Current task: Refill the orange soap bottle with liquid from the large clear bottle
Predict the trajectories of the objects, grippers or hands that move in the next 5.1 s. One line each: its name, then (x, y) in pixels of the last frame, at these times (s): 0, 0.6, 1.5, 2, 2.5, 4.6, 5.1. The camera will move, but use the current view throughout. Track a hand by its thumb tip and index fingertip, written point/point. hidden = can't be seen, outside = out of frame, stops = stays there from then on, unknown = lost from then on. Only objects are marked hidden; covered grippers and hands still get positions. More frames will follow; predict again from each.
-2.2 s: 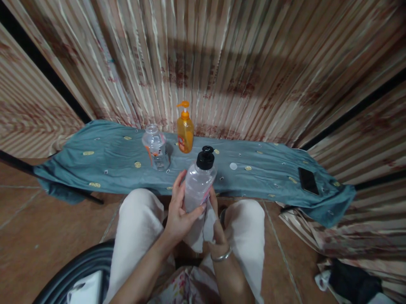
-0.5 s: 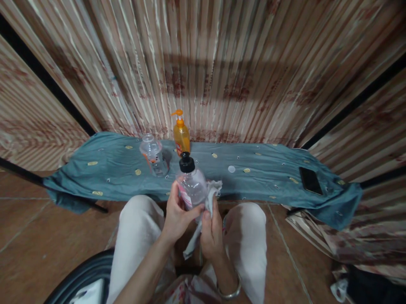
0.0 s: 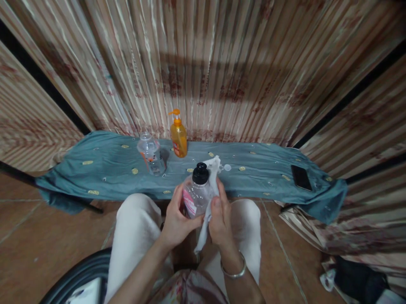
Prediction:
clear pump bottle with pink label and black top: (197, 193) (206, 215) (196, 206) (187, 205) (175, 199) (177, 192) (185, 194)
white wiping cloth: (210, 196) (221, 218) (210, 224) (203, 228) (195, 237) hidden (188, 227)
left hand: (207, 214)/(193, 183) (208, 233)/(203, 193) (211, 232)/(200, 199) (206, 224)/(179, 188) (190, 217)/(177, 200) (190, 202)/(174, 187) (190, 200)/(179, 182)
right hand: (210, 199)/(209, 177) (201, 198)/(203, 187) (216, 188)/(198, 181) (207, 199)/(193, 188) (194, 209)/(185, 197) unknown

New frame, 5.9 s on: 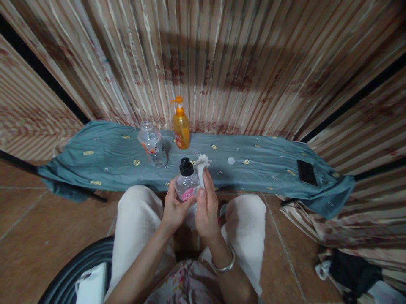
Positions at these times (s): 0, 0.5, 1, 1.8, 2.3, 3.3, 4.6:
clear pump bottle with pink label and black top: (187, 185) (192, 190) (198, 204) (204, 198) (214, 220) (208, 205) (207, 214)
white wiping cloth: (200, 175) (202, 205) (212, 208) (209, 221) (229, 231) (212, 226) (225, 236)
left hand: (199, 193)/(186, 179) (202, 202)/(191, 182) (207, 218)/(199, 194) (207, 224)/(193, 191) (217, 264)/(213, 209) (194, 228)/(187, 199) (195, 226)/(199, 206)
right hand: (200, 193)/(202, 171) (195, 194)/(197, 170) (192, 209)/(196, 185) (195, 201)/(205, 175) (221, 228)/(198, 188) (205, 201)/(214, 182) (213, 216)/(203, 183)

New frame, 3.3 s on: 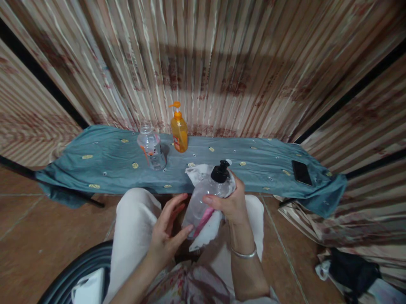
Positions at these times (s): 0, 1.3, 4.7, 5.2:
clear pump bottle with pink label and black top: (206, 203) (205, 211) (222, 139) (226, 137)
white wiping cloth: (210, 225) (223, 234) (208, 174) (208, 174)
left hand: (193, 225)/(185, 198) (194, 222)/(197, 205) (225, 153)/(216, 133) (214, 159)/(209, 145)
right hand: (202, 198)/(211, 181) (210, 211)/(200, 181) (216, 143)/(219, 139) (222, 137)/(227, 135)

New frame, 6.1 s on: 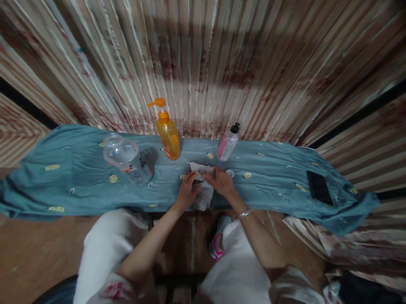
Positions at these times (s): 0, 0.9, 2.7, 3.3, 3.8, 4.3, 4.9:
white wiping cloth: (203, 187) (190, 192) (195, 196) stops
orange soap pump bottle: (168, 136) (168, 136) (180, 161) stops
left hand: (198, 186)/(199, 175) (179, 190)/(178, 176) (190, 173)/(173, 151) (192, 177)/(180, 155) stops
right hand: (207, 175)/(210, 169) (182, 175)/(183, 166) (196, 177)/(199, 168) (174, 143)/(182, 145) (171, 146)/(174, 145) (170, 149)/(184, 139) (174, 148)/(183, 141)

